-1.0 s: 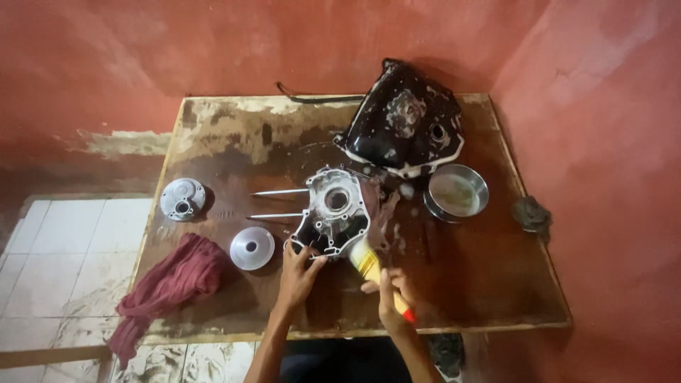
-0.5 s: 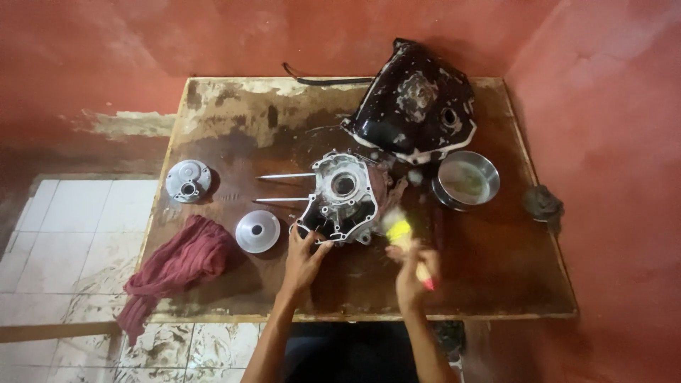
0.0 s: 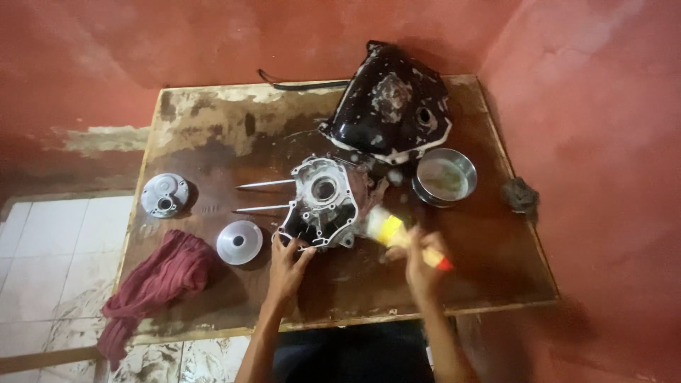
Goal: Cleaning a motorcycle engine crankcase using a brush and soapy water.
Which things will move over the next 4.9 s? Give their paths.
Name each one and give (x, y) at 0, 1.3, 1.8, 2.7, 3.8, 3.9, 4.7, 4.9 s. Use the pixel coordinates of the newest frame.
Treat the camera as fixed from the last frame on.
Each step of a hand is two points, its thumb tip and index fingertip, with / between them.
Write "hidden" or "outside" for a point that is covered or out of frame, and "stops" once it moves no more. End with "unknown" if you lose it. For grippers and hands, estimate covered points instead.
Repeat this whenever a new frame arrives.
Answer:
yellow brush with red tip: (408, 239) (402, 212) (413, 210) (388, 182) (396, 220) (395, 222) (364, 227) (348, 230)
right hand: (406, 235)/(403, 246) (400, 202)/(404, 216) (411, 200)/(411, 212) (389, 178)/(390, 189) (394, 212)/(395, 220) (399, 214)/(397, 220) (359, 215)/(357, 223) (340, 225)/(349, 230)

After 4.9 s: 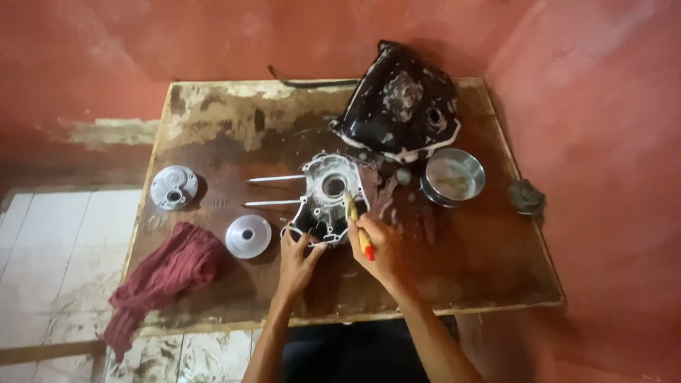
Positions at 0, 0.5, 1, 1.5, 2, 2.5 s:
yellow brush with red tip: (358, 226) (364, 220) (369, 220) (362, 221) (355, 224) (347, 209)
left hand: (324, 246)/(315, 243) (322, 246)/(313, 241) (323, 246)/(312, 242) (322, 247)/(312, 241) (321, 249)/(309, 243) (321, 252)/(301, 232)
right hand: (350, 221)/(359, 226) (362, 214)/(364, 226) (369, 210)/(368, 219) (356, 215)/(361, 224) (348, 221)/(353, 228) (341, 202)/(345, 213)

